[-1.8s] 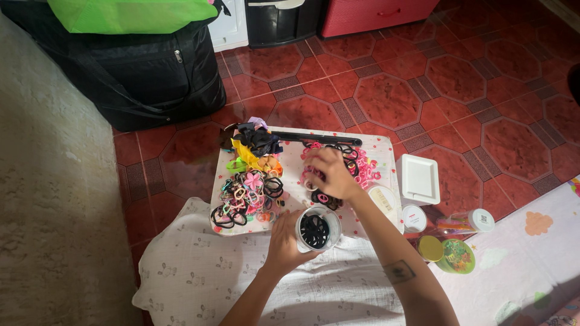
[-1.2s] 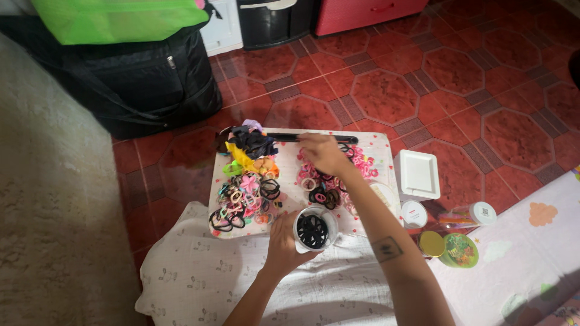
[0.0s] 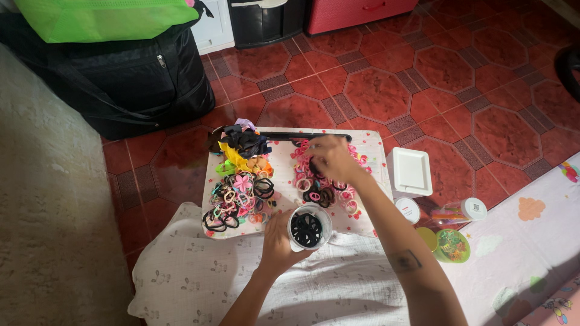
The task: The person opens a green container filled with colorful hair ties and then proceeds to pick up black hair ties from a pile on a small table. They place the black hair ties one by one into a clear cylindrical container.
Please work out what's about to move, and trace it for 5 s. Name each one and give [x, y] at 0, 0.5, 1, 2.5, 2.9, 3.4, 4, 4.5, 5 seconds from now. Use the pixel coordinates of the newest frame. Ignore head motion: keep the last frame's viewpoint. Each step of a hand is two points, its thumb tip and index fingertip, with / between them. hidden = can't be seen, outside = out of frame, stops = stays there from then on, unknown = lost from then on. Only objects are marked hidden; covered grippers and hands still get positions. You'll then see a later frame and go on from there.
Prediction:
black hair tie: hidden hidden hidden hidden hidden [339, 158] [311, 222] hidden hidden
right hand: [317, 163]/[308, 156] [307, 141]/[300, 138] [306, 147]/[301, 145] [326, 137]/[322, 133] [330, 153]/[329, 150] [335, 159]/[336, 157] [317, 224]/[324, 214] [341, 200]/[344, 188] [341, 200]/[344, 197]

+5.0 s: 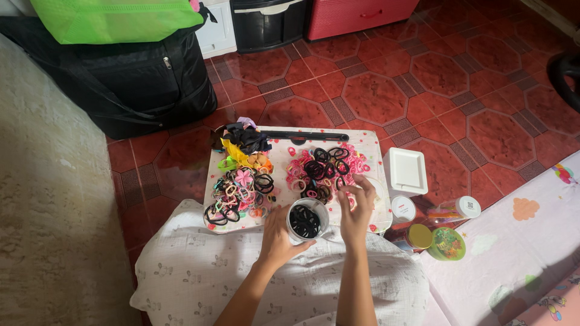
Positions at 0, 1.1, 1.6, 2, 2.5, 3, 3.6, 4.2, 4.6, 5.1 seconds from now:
right hand: [337, 193]/[340, 190] [323, 198]/[326, 193] [310, 227]/[311, 215] [329, 206]/[328, 198] [327, 207]/[323, 200] [326, 203]/[327, 197] [328, 202]/[328, 196] [339, 204]/[341, 202] [327, 200]/[329, 189] [315, 194]/[320, 189]

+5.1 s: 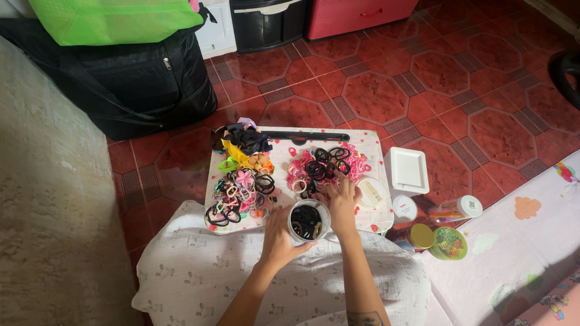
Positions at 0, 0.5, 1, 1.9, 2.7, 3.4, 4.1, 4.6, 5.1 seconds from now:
right hand: [317, 195]/[321, 190] [335, 194]/[339, 191] [330, 207]/[333, 200] [322, 181]/[324, 176] [325, 191]/[325, 185] [330, 195]/[334, 188] [317, 174]/[315, 168] [319, 173]/[320, 168] [316, 220]/[319, 200]

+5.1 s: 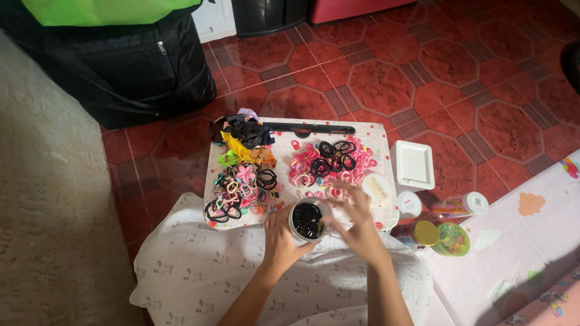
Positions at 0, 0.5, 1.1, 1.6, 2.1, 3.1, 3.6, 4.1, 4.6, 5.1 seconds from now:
right hand: [322, 221]/[325, 200] [319, 165]/[319, 158] [320, 209]/[319, 198] [319, 179]/[321, 171] [322, 179]/[325, 172] [320, 234]/[318, 218] [336, 221]/[319, 212] [315, 182]/[314, 170] [315, 174]/[315, 170] [315, 168]/[313, 168]

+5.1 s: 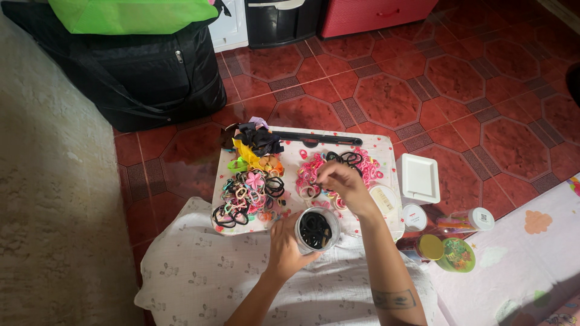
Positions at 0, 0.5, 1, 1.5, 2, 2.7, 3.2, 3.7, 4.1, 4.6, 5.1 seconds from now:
black hair tie: hidden hidden hidden [327, 180] [322, 227] hidden hidden hidden hidden hidden hidden
brown hair tie: hidden hidden hidden hidden hidden [313, 192] [319, 189] [340, 183] [320, 232] [316, 239] [315, 237]
right hand: [322, 179]/[321, 178] [287, 182]/[279, 176] [304, 173]/[305, 169] [323, 189]/[329, 183] [329, 234]/[333, 220] [317, 191]/[315, 186] [320, 190]/[325, 184] [340, 189]/[349, 185] [321, 232]/[328, 225] [345, 218]/[346, 207] [327, 207]/[330, 203]

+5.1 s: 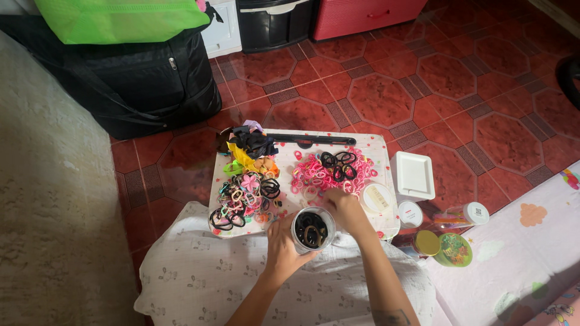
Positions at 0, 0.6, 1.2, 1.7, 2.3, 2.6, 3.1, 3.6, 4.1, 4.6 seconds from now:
beige hair tie: hidden hidden hidden hidden hidden hidden hidden hidden [362, 216] [326, 226]
right hand: [324, 205]/[326, 202] [332, 174]/[341, 174] [335, 184]/[342, 181] [347, 213]/[348, 206] [352, 195]/[353, 190] [342, 189]/[349, 186] [342, 227]/[347, 222] [350, 217]/[356, 212] [354, 218]/[358, 214] [323, 241]/[327, 233]

